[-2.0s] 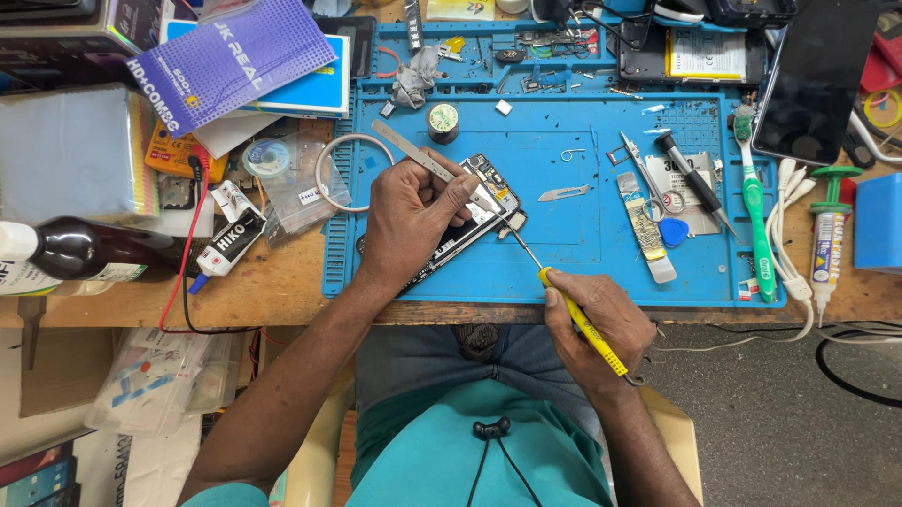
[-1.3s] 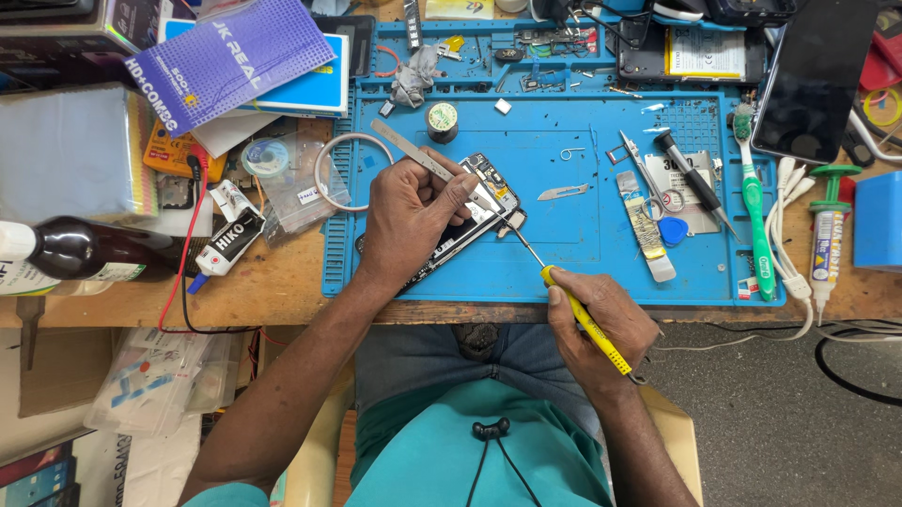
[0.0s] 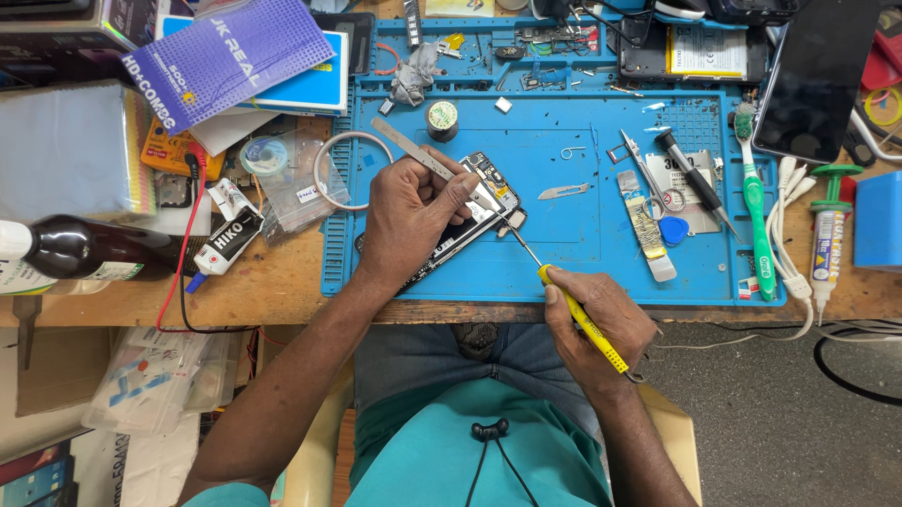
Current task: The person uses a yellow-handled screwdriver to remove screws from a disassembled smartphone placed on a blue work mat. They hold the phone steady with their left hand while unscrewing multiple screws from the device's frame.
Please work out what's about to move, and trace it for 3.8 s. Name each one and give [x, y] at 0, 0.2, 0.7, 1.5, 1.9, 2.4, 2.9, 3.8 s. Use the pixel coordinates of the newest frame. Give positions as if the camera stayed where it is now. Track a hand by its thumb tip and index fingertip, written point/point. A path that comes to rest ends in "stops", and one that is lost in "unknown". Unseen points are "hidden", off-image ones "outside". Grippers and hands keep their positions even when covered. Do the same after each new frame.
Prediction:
yellow-handled soldering iron: [568, 299] [569, 297] [599, 291] [566, 260] stops
right hand: [552, 285]/[554, 270] [552, 286]/[557, 270] [574, 283]/[581, 253] [534, 266]/[544, 230] [539, 265]/[548, 232] stops

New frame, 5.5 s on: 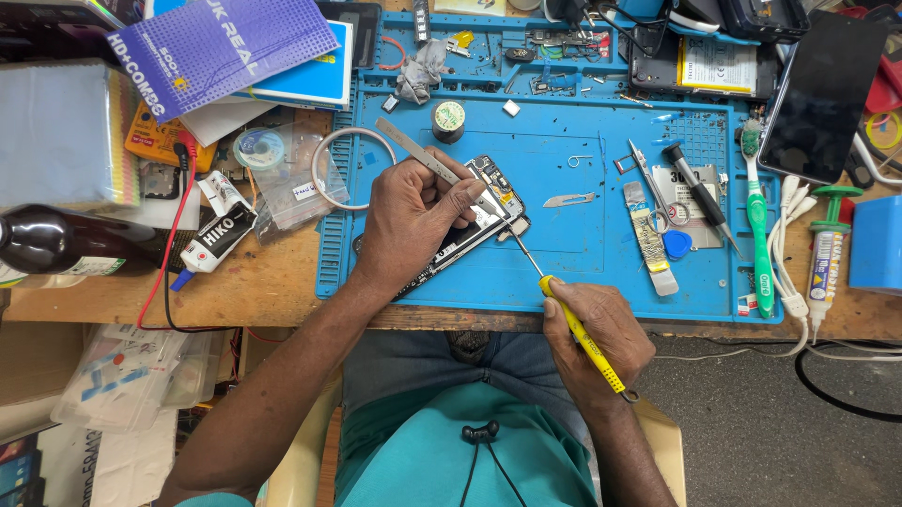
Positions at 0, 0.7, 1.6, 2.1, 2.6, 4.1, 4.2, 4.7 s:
yellow-handled soldering iron: [567, 311] [571, 313] [587, 321] [594, 322] [612, 300] [600, 271] [578, 257] [533, 213]
metal tweezers: [438, 168] [438, 168] [438, 170] [422, 165] [465, 207] [404, 126] [409, 129] [405, 137]
left hand: [479, 185]/[473, 184] [479, 187]/[473, 183] [479, 186]/[473, 186] [466, 178]/[464, 182] [475, 247]/[478, 183] [426, 131]/[413, 115] [429, 134]/[413, 114] [425, 143]/[411, 121]
right hand: [547, 298]/[557, 283] [554, 298]/[562, 283] [571, 301]/[575, 287] [580, 303]/[585, 288] [581, 292]/[591, 264] [559, 266]/[582, 235] [538, 261]/[561, 223] [500, 236]/[518, 178]

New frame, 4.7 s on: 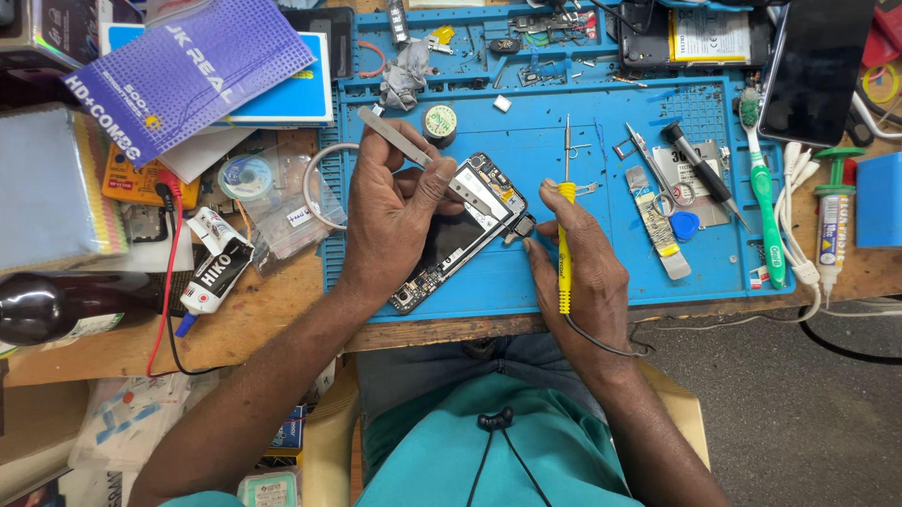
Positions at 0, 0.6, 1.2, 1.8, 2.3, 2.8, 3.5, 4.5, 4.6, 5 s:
yellow-handled soldering iron: [565, 223] [583, 231] [583, 232] [580, 233] [613, 259] [569, 250] [569, 248] [570, 249] [577, 249] [580, 253]
right hand: [531, 248]/[548, 190] [542, 250]/[565, 197] [543, 251]/[565, 197] [543, 250]/[562, 196] [582, 262]/[594, 225] [541, 271]/[555, 218] [541, 268]/[555, 216] [542, 267]/[557, 215] [545, 266]/[561, 215] [548, 267]/[565, 217]

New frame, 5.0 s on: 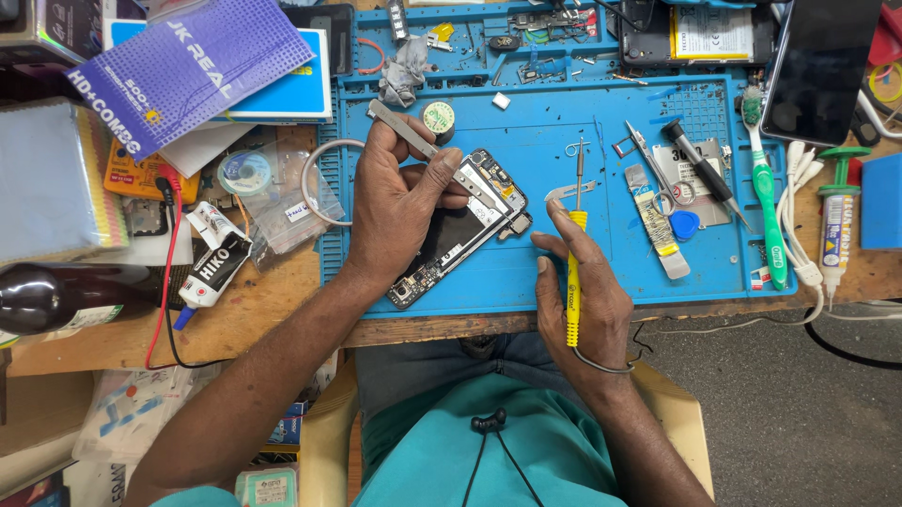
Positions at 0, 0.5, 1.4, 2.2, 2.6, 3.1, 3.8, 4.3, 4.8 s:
yellow-handled soldering iron: [575, 249] [579, 250] [579, 251] [580, 250] [581, 251] [602, 307] [583, 311] [579, 310] [588, 308]
right hand: [543, 263]/[559, 213] [547, 263]/[563, 212] [547, 264]/[563, 213] [549, 263]/[566, 212] [551, 263]/[567, 218] [588, 294]/[595, 268] [562, 294]/[570, 279] stops

